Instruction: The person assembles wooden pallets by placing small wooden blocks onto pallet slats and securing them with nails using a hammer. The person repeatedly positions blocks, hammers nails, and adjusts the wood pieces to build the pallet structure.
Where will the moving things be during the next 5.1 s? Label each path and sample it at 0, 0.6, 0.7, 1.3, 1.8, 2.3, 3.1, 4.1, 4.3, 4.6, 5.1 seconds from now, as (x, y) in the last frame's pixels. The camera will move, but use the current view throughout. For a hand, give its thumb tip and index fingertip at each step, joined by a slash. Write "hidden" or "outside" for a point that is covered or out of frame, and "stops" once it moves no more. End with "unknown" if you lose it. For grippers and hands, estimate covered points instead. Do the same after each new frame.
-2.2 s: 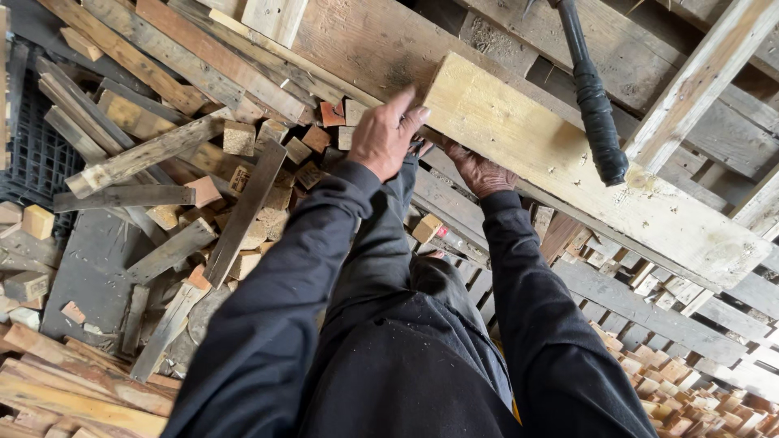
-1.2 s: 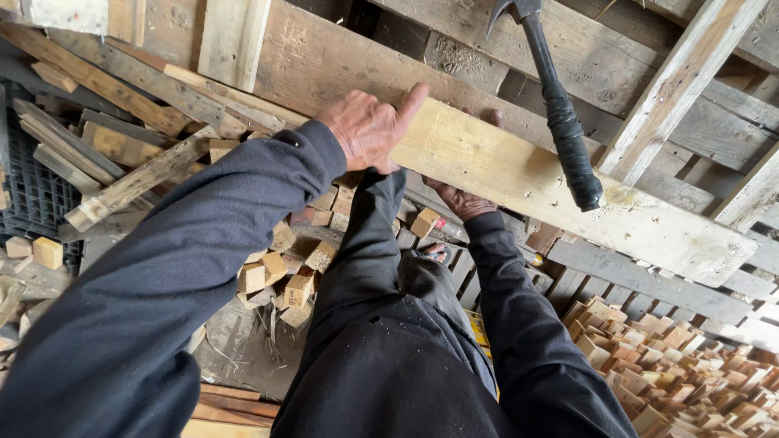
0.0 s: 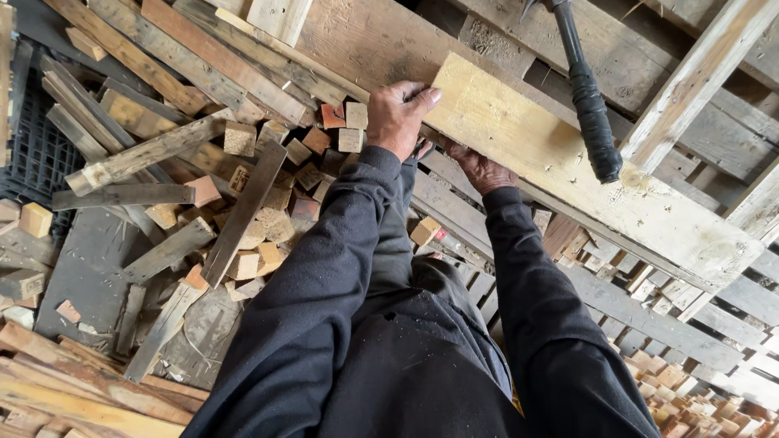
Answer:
claw hammer with black handle: (582, 73) (582, 73) (582, 73) (575, 50) (541, 168) (533, 196) (638, 189) (544, 157) (529, 151) (591, 161) (543, 196)
left hand: (439, 91)/(434, 91) (436, 97)/(430, 95) (423, 91)/(419, 89) (409, 97)/(423, 89) (441, 93)/(444, 95) (485, 94)/(482, 85) (407, 18)/(410, 16) (418, 22)/(403, 15) (402, 28)/(396, 15) (405, 20)/(404, 25) (445, 64)/(440, 74)
right hand: (444, 125)/(443, 102) (474, 111)/(457, 97) (447, 136)/(453, 126) (561, 111)/(592, 106) (525, 233)/(514, 226) (514, 247)/(520, 256) (565, 248)/(560, 237) (728, 217)/(716, 192) (531, 203)/(549, 211) (539, 223)/(540, 213) (517, 243)/(518, 241)

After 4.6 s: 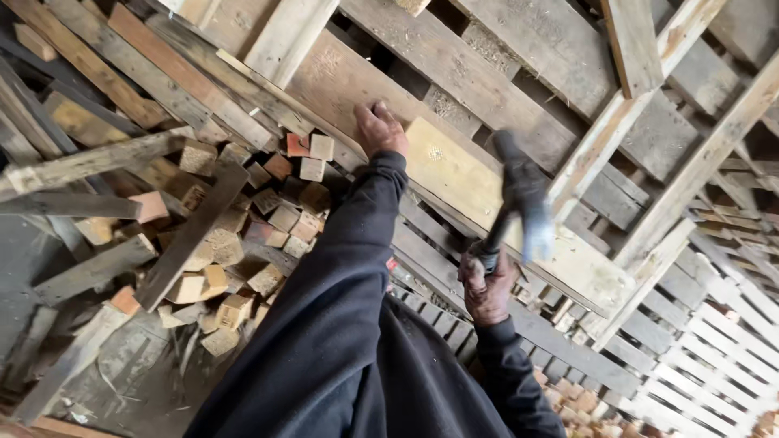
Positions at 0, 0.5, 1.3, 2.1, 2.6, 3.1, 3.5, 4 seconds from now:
claw hammer with black handle: (509, 213) (475, 235) (554, 227) (452, 209) (441, 213) (482, 148) (550, 92) (518, 94)
wide pale yellow plank: (511, 217) (511, 217) (511, 217) (511, 217) (511, 217) (511, 217) (518, 213) (483, 179)
left hand: (377, 89)/(375, 92) (406, 128)/(402, 134) (392, 115)/(393, 122) (362, 101)/(358, 111) (359, 105)/(359, 112) (377, 126)/(376, 130) (394, 156)/(390, 187) (443, 181)/(455, 182)
right hand: (473, 257)/(474, 249) (456, 273)/(457, 272) (492, 286)/(484, 283) (454, 244)/(454, 250) (440, 256)/(448, 257) (483, 203)/(498, 209) (546, 171)/(551, 165) (538, 217)/(533, 208)

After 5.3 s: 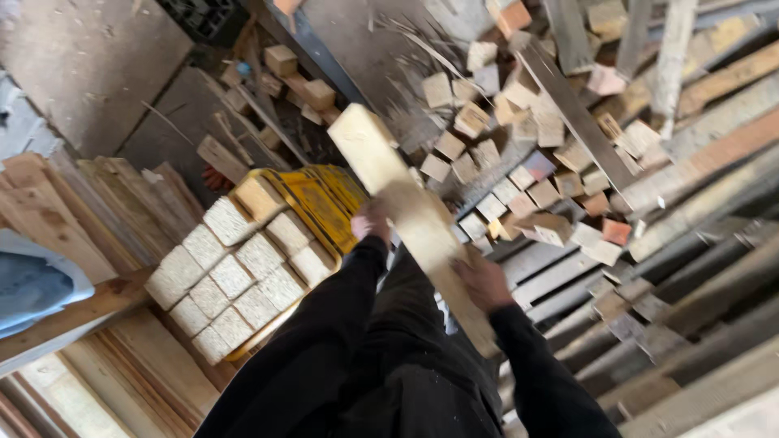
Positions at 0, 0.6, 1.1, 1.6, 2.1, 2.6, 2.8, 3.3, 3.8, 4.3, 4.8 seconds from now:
left hand: (385, 184)/(383, 186) (489, 262)/(496, 263) outside outside outside outside outside/(653, 427) outside outside outside outside
right hand: (449, 258)/(462, 239) (564, 303)/(569, 289) outside outside outside outside outside outside outside outside outside

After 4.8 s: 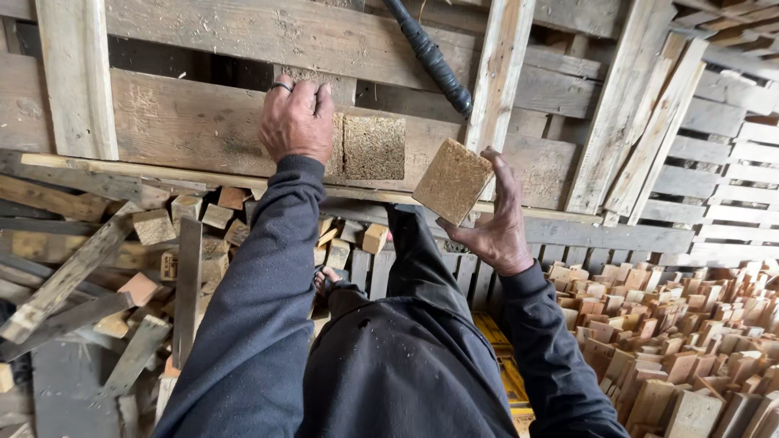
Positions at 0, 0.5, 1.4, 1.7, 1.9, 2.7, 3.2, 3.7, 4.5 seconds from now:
chipboard block: (453, 181) (448, 176) (435, 143) (435, 160) (499, 182) (551, 198) (547, 200) stops
chipboard block: (374, 147) (374, 147) (374, 147) (374, 147) (374, 157) (404, 156) (413, 171) (428, 163) (420, 171)
left hand: (328, 88)/(316, 96) (324, 89)/(314, 101) (321, 87)/(312, 93) (359, 108)/(335, 95) (381, 195)/(353, 112) (378, 191)/(368, 112) (371, 174)/(415, 147) (416, 221)/(410, 128) (394, 214)/(391, 129)
right hand: (439, 228)/(499, 158) (448, 215)/(474, 152) (447, 183)/(409, 143) (428, 196)/(460, 124) (491, 211)/(530, 147) (576, 221)/(563, 159) (562, 219)/(569, 160) (556, 228)/(563, 168) (559, 223)/(566, 163)

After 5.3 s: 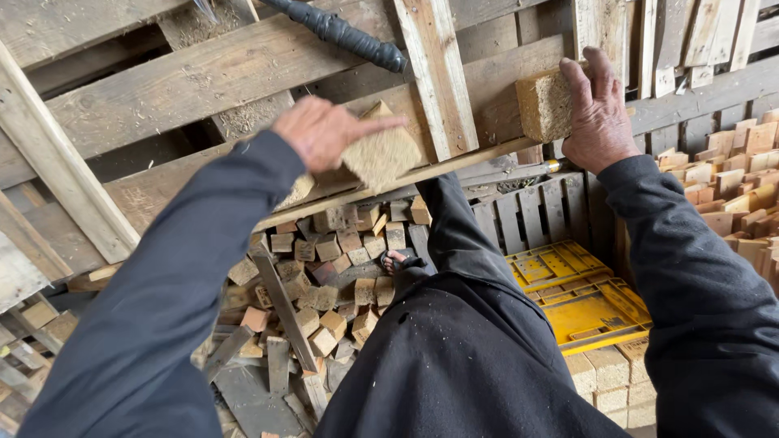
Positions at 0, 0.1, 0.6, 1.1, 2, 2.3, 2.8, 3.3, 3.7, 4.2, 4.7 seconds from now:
knotty wooden plank: hidden hidden hidden hidden hidden hidden outside outside outside (205, 3) (374, 133)
chipboard block: (548, 106) (546, 106) (549, 106) (560, 78) stops
chipboard block: (296, 190) (296, 190) (296, 190) (296, 190) (237, 146) (201, 198) (211, 201) stops
chipboard block: (382, 151) (383, 147) (413, 149) (399, 138) stops
bunch of nails: hidden hidden hidden hidden hidden hidden (269, 208) (347, 61) hidden hidden hidden
left hand: (326, 141)/(395, 117) (339, 178)/(402, 111) (404, 196)/(378, 123) (375, 221)/(370, 211) (270, 201)/(258, 183) (275, 222)/(273, 210) (251, 194)/(258, 188) (324, 35)/(343, 28) (187, 2)/(221, 33) outside (371, 189)/(325, 122)
right hand: (581, 123)/(553, 46) (581, 120)/(553, 42) (582, 119)/(555, 40) (437, 163)/(428, 71) (245, 153)/(244, 88) (213, 194)/(160, 158) (320, 102)/(310, 85) outside (317, 26)/(306, 20) (263, 197)/(266, 178) (597, 52)/(588, 23)

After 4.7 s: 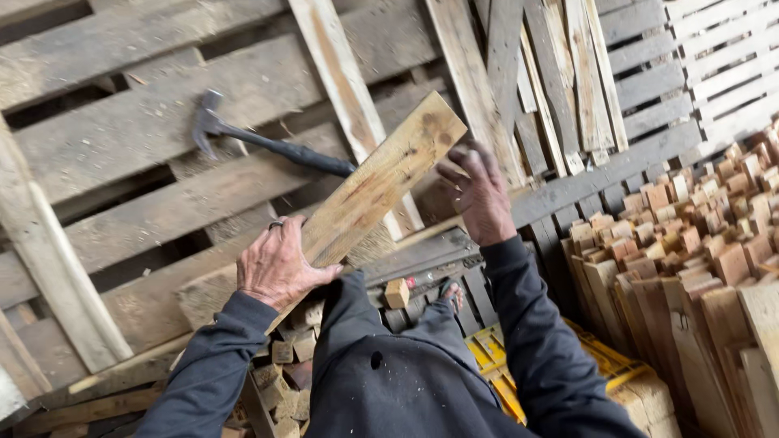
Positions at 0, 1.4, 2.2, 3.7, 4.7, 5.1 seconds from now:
claw hammer with black handle: (274, 146) (274, 146) (274, 146) (274, 146) (265, 139) (383, 137)
knotty wooden plank: (335, 225) (367, 239) (381, 243) (371, 244) (361, 238) (361, 238)
bunch of nails: hidden hidden hidden hidden (306, 207) (353, 205)
left hand: (337, 267)/(298, 221) (394, 254)/(372, 252) (460, 236)/(436, 195) (465, 232)/(442, 194) (295, 191)/(299, 189) (344, 192)/(346, 194)
right hand: (474, 159)/(468, 142) (508, 197)/(509, 180) (442, 230)/(488, 196) (437, 225)/(485, 196) (312, 166)/(312, 141) (406, 206)/(412, 201)

